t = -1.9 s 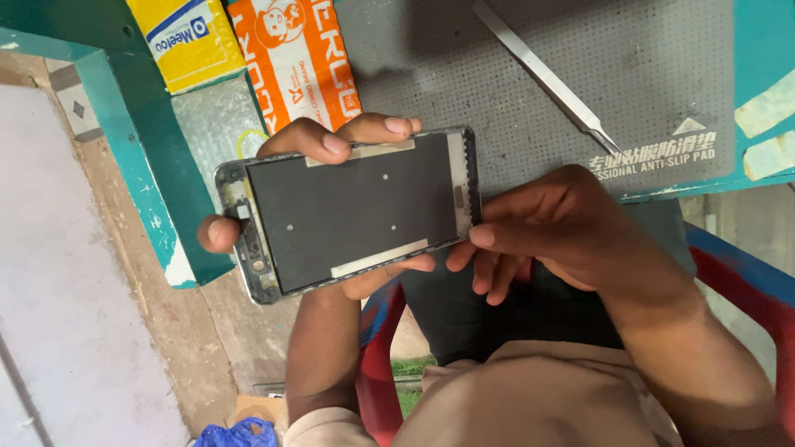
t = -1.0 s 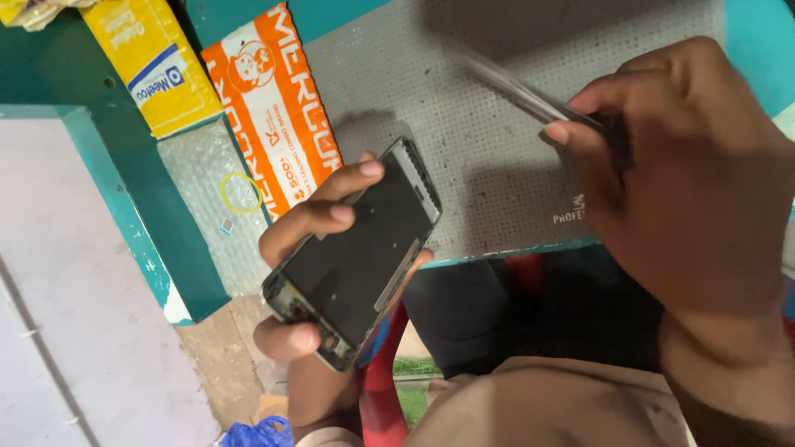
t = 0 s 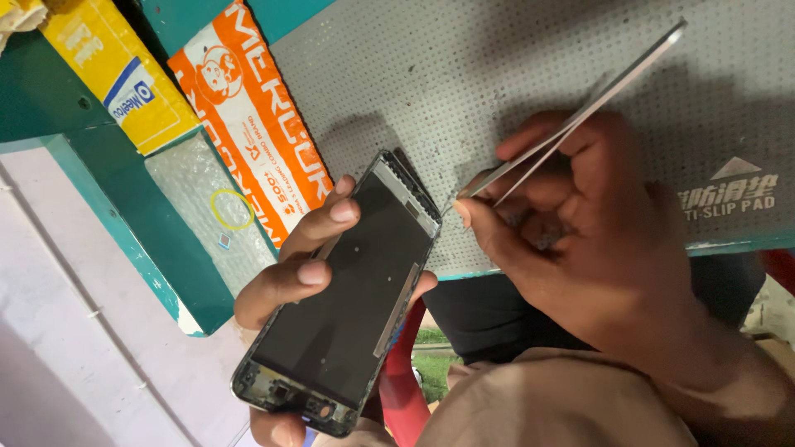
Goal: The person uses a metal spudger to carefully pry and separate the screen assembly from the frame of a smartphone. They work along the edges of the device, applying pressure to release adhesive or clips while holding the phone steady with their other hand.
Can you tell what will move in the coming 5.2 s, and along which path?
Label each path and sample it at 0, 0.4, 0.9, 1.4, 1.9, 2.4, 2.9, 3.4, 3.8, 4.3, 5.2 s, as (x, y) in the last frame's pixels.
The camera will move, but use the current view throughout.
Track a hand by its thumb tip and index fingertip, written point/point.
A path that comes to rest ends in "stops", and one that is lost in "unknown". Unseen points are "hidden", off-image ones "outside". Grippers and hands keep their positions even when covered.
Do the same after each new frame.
metal tweezers: (565, 127) (548, 130) (546, 129) (539, 129) (545, 131) (536, 136) stops
left hand: (305, 411)/(321, 273) (420, 301)/(323, 276) (376, 327)/(321, 279) (296, 398)/(311, 279) (297, 406)/(315, 279) (293, 401)/(314, 278) (290, 408)/(313, 274) (298, 398)/(312, 276) (292, 397)/(313, 275) (290, 401)/(310, 267) (287, 404)/(319, 270)
right hand: (470, 219)/(521, 154) (462, 223)/(511, 151) (460, 217)/(512, 153) (460, 215)/(512, 156) (460, 218)/(516, 154) (459, 219)/(512, 159) (460, 216)/(502, 170) (458, 216)/(512, 158) (461, 211)/(518, 159) (459, 215)/(509, 167) (458, 216)/(491, 200)

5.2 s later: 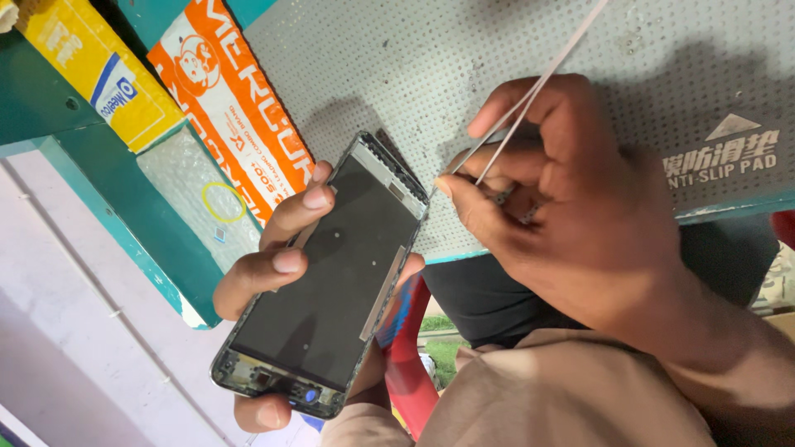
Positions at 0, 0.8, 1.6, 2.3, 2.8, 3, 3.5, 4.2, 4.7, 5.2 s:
right hand: (446, 195)/(477, 176) (442, 192)/(495, 127) (442, 195)/(491, 127) (443, 198)/(493, 131) (440, 196)/(496, 131) (442, 190)/(496, 125) (448, 195)/(494, 131) (447, 197)/(500, 132) (442, 194)/(491, 137) (444, 192)/(485, 159)

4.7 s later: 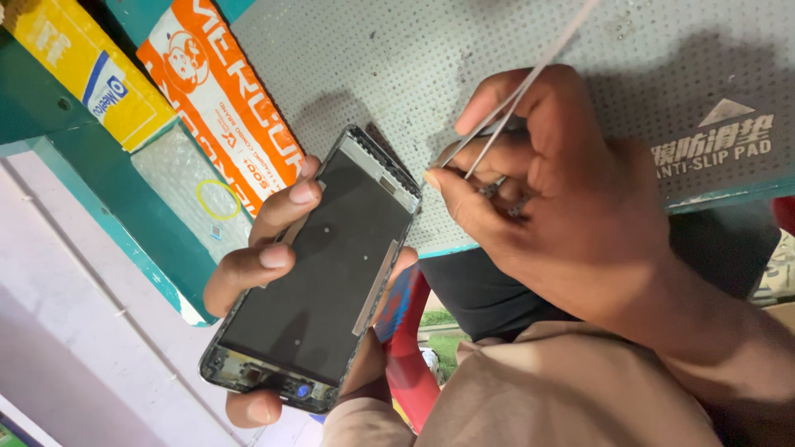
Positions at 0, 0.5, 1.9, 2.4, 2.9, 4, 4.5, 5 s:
right hand: (438, 186)/(486, 127) (439, 183)/(480, 149) (436, 184)/(470, 184) (439, 187)/(469, 175) (435, 183)/(471, 138) (437, 189)/(484, 123) stops

